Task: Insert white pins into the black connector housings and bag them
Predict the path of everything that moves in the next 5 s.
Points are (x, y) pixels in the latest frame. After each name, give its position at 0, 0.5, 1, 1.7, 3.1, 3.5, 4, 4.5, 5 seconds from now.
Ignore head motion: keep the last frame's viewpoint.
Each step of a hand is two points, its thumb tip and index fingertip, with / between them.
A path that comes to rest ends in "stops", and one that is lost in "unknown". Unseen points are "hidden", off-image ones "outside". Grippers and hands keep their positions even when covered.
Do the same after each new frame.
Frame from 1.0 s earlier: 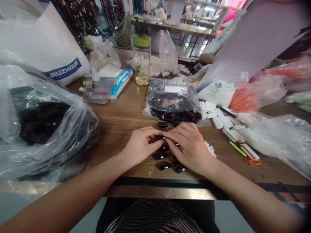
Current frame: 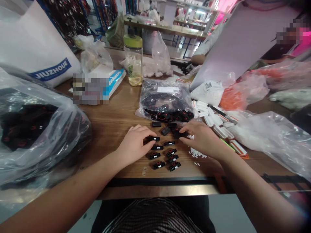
black connector housing: (178, 135) (176, 132) (153, 134) (154, 135) (155, 140) (155, 138) (155, 136) (155, 137) (155, 139)
left hand: (154, 141)/(156, 138) (156, 136)/(158, 133) (156, 138)/(156, 131) (156, 139)/(156, 133) (158, 143)/(161, 138) (158, 141)/(160, 136) (157, 140)/(158, 135) (158, 141)/(159, 136) (158, 143)/(159, 139)
right hand: (183, 137)/(180, 133) (179, 134)/(173, 133) (192, 135)/(188, 136) (210, 145)/(210, 149) (164, 140)/(162, 143) (163, 142)/(156, 142) (197, 133)/(195, 137) (196, 135)/(197, 141) (162, 140)/(163, 143)

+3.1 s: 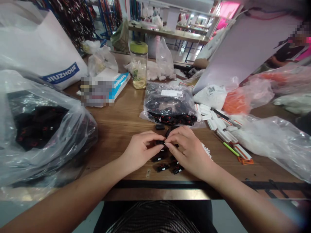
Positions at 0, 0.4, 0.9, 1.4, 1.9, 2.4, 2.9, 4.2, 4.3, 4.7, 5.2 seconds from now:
black connector housing: (159, 142) (159, 140) (160, 139) (159, 139) (159, 142) (160, 144) (158, 141) (181, 145) (184, 147) stops
black connector housing: (189, 134) (189, 134) (189, 134) (189, 134) (189, 134) (189, 134) (189, 134) (189, 134) (189, 134) (190, 133) (174, 133)
left hand: (162, 145)/(165, 141) (162, 144)/(164, 139) (162, 143)/(163, 137) (162, 143)/(163, 139) (162, 146)/(163, 142) (162, 147)/(165, 144) (162, 146)/(164, 142) (160, 140)/(159, 133) (160, 140)/(159, 134) (161, 143)/(162, 140) (161, 140)/(159, 135)
right hand: (168, 142)/(167, 146) (167, 145)/(160, 145) (200, 137)/(199, 140) (200, 139)/(200, 144) (167, 143)/(167, 145) (166, 143)/(167, 147) (165, 143)/(161, 143) (190, 145)/(189, 145) (191, 141)/(191, 140) (191, 138)/(192, 135) (161, 142)/(158, 141)

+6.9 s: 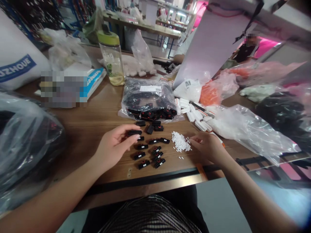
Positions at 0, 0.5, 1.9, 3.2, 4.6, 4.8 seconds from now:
black connector housing: (135, 133) (139, 138) (137, 139) (138, 137) (139, 138) (140, 140)
left hand: (139, 136)/(140, 129) (142, 142)/(145, 136) (142, 142)/(145, 137) (141, 141)/(144, 135) (142, 142)/(145, 137) (142, 143)/(145, 138)
right hand: (192, 141)/(193, 144) (158, 138)/(158, 142) (145, 139)/(145, 142) unknown

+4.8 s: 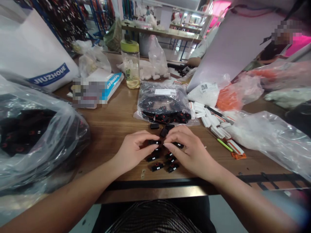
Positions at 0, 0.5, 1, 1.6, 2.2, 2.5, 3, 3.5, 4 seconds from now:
black connector housing: (155, 142) (151, 142) (152, 143) (153, 144) (153, 143) (153, 142) (151, 143) (138, 156) (140, 157)
left hand: (157, 146)/(160, 141) (157, 145)/(160, 141) (157, 146)/(160, 142) (158, 147)/(161, 144) (157, 148)/(156, 143) (157, 147)/(155, 141) (155, 147)/(153, 142) (140, 159)/(137, 157) (150, 131)/(151, 132)
right hand: (169, 143)/(168, 147) (160, 141)/(160, 145) (161, 142)/(160, 146) (161, 142)/(161, 147) (160, 144)/(159, 147) (163, 146)/(157, 144) (183, 144)/(175, 135) (209, 147)/(207, 150) (211, 147)/(209, 150)

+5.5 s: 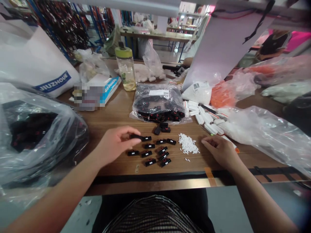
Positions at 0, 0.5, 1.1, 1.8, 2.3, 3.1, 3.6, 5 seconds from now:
black connector housing: (136, 137) (158, 170) (155, 171) (165, 181) (170, 185) (167, 183) (166, 182) (179, 163)
left hand: (140, 141)/(139, 136) (160, 173)/(164, 168) (159, 174)/(164, 167) (166, 184)/(171, 178) (170, 187)/(177, 182) (169, 187)/(173, 181) (167, 186)/(173, 181) (171, 192)/(173, 196)
right hand: (203, 141)/(203, 144) (172, 170)/(170, 174) (167, 173)/(160, 172) (201, 151)/(200, 154) (203, 152)/(201, 154) (184, 181)/(179, 182) (177, 185)/(171, 185) (178, 134)/(175, 133)

